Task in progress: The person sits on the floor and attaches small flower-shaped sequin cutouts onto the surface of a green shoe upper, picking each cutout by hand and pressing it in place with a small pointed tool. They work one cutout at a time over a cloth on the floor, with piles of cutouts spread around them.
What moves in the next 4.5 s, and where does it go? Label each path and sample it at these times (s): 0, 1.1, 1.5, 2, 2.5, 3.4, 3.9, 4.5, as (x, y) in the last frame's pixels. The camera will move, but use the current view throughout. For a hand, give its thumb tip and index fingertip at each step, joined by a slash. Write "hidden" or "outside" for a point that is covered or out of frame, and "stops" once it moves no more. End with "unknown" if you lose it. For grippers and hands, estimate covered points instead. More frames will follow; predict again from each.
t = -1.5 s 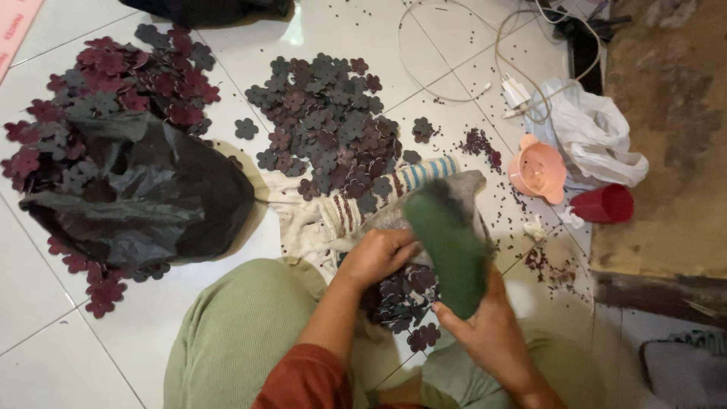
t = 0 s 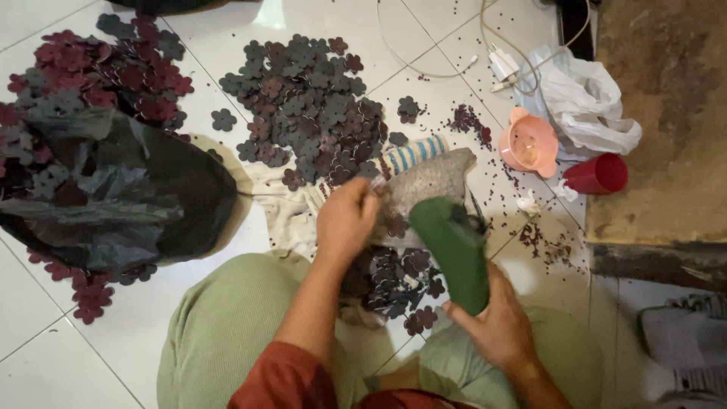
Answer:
green shoe last: (452, 252) (443, 196) (443, 196) (443, 196) (436, 189) (434, 184) (665, 319) (679, 302)
thin metal punch tool: (376, 185) (337, 172) (357, 170) (384, 186) (394, 203) (411, 214) (417, 217) (420, 216)
dark flower cutout: hidden hidden (423, 275) (403, 227) (403, 227) (403, 227) hidden hidden
left hand: (375, 193)/(376, 187) (350, 172)/(346, 167) (364, 178)/(363, 175) (390, 198)/(392, 186) (397, 211)/(400, 204) (411, 223)/(411, 208) (414, 228)/(417, 216) (415, 228)/(418, 213)
right hand: (449, 303)/(487, 255) (417, 273)/(423, 264) (418, 271)/(419, 263) (421, 237)/(425, 222) (450, 218)/(465, 193) (429, 234)/(469, 184) (528, 298)/(571, 234) (563, 315)/(614, 242)

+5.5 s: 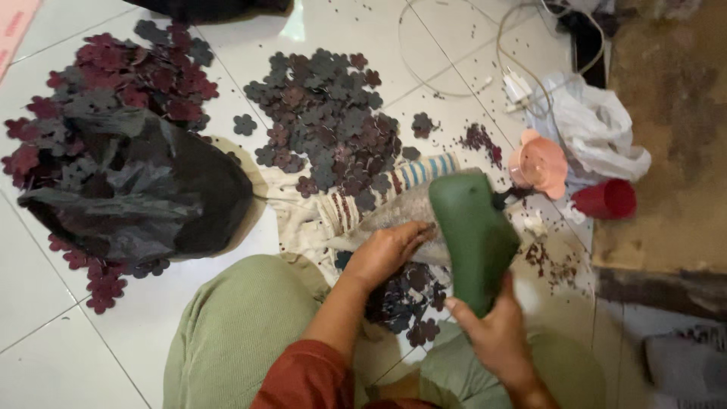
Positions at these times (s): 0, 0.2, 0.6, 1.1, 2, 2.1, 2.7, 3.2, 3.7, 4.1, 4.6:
green shoe last: (474, 239) (489, 261) (458, 280) (450, 206) (458, 215) (458, 215) (458, 215) (453, 203) (450, 203) (450, 202) (484, 202)
thin metal punch tool: (429, 228) (420, 217) (384, 193) (412, 231) (375, 180) (381, 183) (388, 194) (401, 211) (404, 214) (410, 220) (424, 231)
dark flower cutout: hidden hidden hidden hidden hidden (439, 300) (427, 254) (412, 240) (412, 240) (412, 240) hidden
left hand: (422, 241)/(423, 228) (419, 230)/(419, 223) (391, 198)/(395, 194) (410, 239)/(412, 228) (382, 189)/(384, 179) (386, 189)/(388, 179) (391, 198)/(397, 192) (407, 220)/(412, 213) (408, 226)/(409, 220) (410, 230)/(409, 224) (421, 241)/(423, 231)
right hand: (459, 301)/(490, 264) (484, 321)/(525, 263) (458, 335)/(489, 275) (445, 254)/(484, 206) (443, 310)/(445, 294) (443, 309)/(445, 292) (431, 259)/(437, 247) (458, 241)/(490, 211) (448, 238)/(482, 210) (445, 239)/(482, 210) (470, 262)/(511, 216)

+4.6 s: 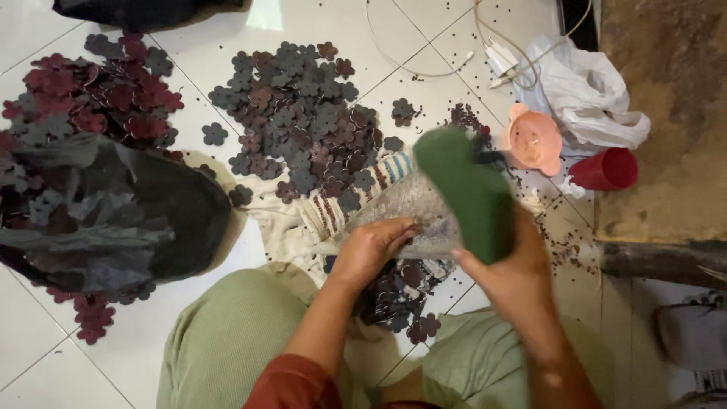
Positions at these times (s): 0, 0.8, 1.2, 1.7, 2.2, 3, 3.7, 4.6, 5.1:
green shoe last: (469, 193) (660, 238) (451, 251) (445, 239) (450, 274) (440, 197) (449, 211) (440, 198) (438, 194)
thin metal punch tool: (413, 225) (421, 227) (417, 224) (412, 220) (406, 216) (399, 227) (308, 169) (396, 210) (407, 217)
dark flower cutout: hidden hidden hidden hidden hidden (402, 237) (320, 160) hidden hidden
dark flower cutout: hidden hidden hidden hidden hidden hidden (432, 315) (407, 234) (407, 234)
left hand: (412, 236)/(413, 225) (412, 238)/(416, 224) (411, 241)/(409, 234) (412, 241)/(411, 234) (407, 228)/(404, 214) (397, 233)/(398, 223) (318, 163)/(324, 155) (401, 217)/(403, 205) (407, 229)/(405, 221)
right hand: (461, 256)/(501, 203) (524, 324)/(564, 259) (454, 313)/(489, 258) (450, 301)/(483, 246) (458, 328)/(485, 261) (439, 246)/(472, 210) (430, 324)/(430, 317) (456, 225)/(479, 193) (440, 235)/(473, 194)

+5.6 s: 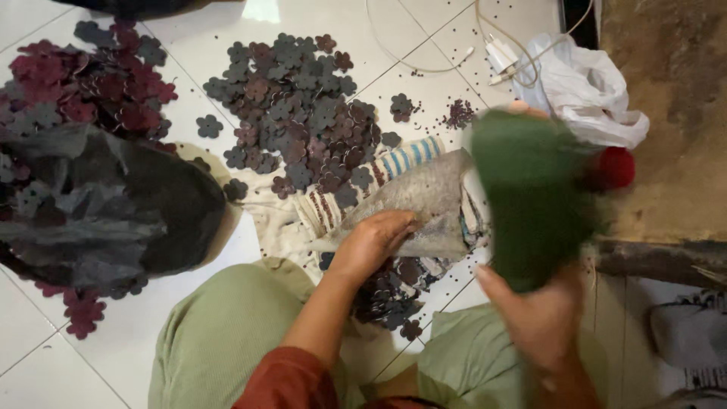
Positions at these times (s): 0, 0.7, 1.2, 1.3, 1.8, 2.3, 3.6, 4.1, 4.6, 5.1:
green shoe last: (529, 199) (560, 229) (450, 238) (477, 232) (463, 230) (450, 261) (442, 205) (443, 203) (448, 202) (450, 232)
thin metal punch tool: (413, 219) (422, 221) (425, 221) (426, 221) (412, 215) (401, 206) (384, 200) (387, 200) (421, 217) (422, 217)
left hand: (410, 233)/(415, 222) (413, 233)/(418, 221) (412, 234)/(414, 223) (412, 233)/(417, 221) (408, 227)/(411, 213) (403, 217)/(406, 207) (392, 210)/(396, 194) (396, 210)/(398, 193) (415, 233)/(425, 218) (411, 233)/(410, 228)
right hand: (482, 276)/(517, 235) (485, 309)/(533, 251) (448, 299)/(487, 240) (467, 307)/(499, 249) (451, 294)/(483, 244) (456, 323)/(487, 257) (437, 256)/(479, 208) (438, 256)/(480, 207) (442, 256)/(483, 211) (443, 295)/(480, 242)

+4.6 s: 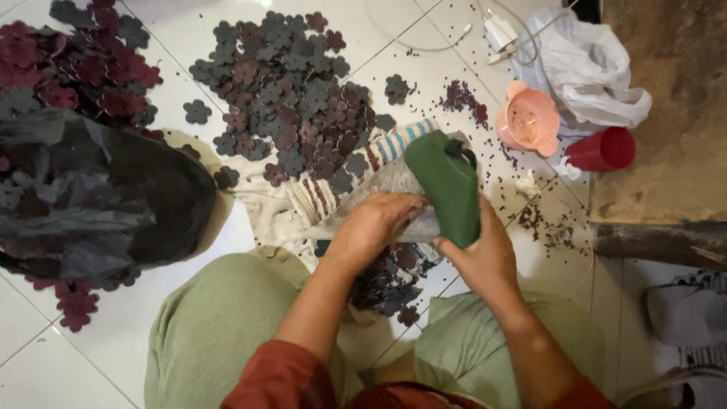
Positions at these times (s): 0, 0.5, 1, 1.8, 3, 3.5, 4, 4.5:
green shoe last: (445, 186) (447, 217) (654, 334) (446, 252) (442, 187) (442, 187) (435, 181) (434, 182)
thin metal punch tool: (418, 202) (419, 202) (420, 201) (392, 188) (278, 154) (377, 175) (389, 188) (391, 190)
left hand: (412, 218)/(422, 203) (408, 219)/(406, 214) (413, 216)/(416, 204) (391, 188)/(394, 184) (293, 144)/(296, 138) (385, 187)/(393, 175) (394, 201)/(404, 190) (394, 203)/(402, 188)
right hand: (440, 241)/(481, 195) (441, 281)/(478, 226) (484, 295)/(535, 247) (452, 310)/(482, 245) (422, 302)/(422, 296) (406, 239)/(410, 226) (450, 210)/(464, 185) (451, 212)/(466, 187)

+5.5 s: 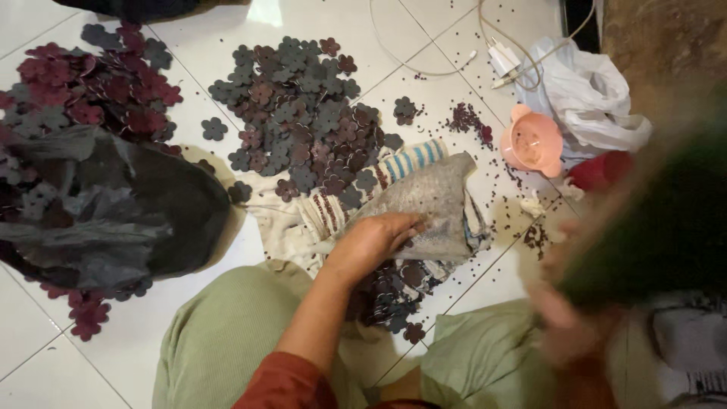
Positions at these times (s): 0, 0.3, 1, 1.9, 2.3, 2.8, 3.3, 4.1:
green shoe last: (653, 233) (453, 240) (568, 305) (467, 247) (449, 285) (454, 248) (445, 211) (445, 211)
thin metal punch tool: (424, 220) (422, 223) (420, 230) (415, 224) (405, 218) (391, 215) (396, 215) (360, 183)
left hand: (413, 235)/(418, 220) (409, 239)/(407, 233) (408, 244)/(420, 229) (408, 238)/(413, 225) (405, 232)/(408, 220) (391, 232)/(389, 214) (400, 228)/(391, 216) (377, 189)/(382, 176)
right hand: (515, 295)/(573, 240) (453, 301)/(495, 246) (466, 317)/(527, 270) (458, 317)/(506, 263) (456, 347)/(488, 276) (447, 305)/(489, 247) (419, 300)/(424, 289) (411, 316)/(410, 302)

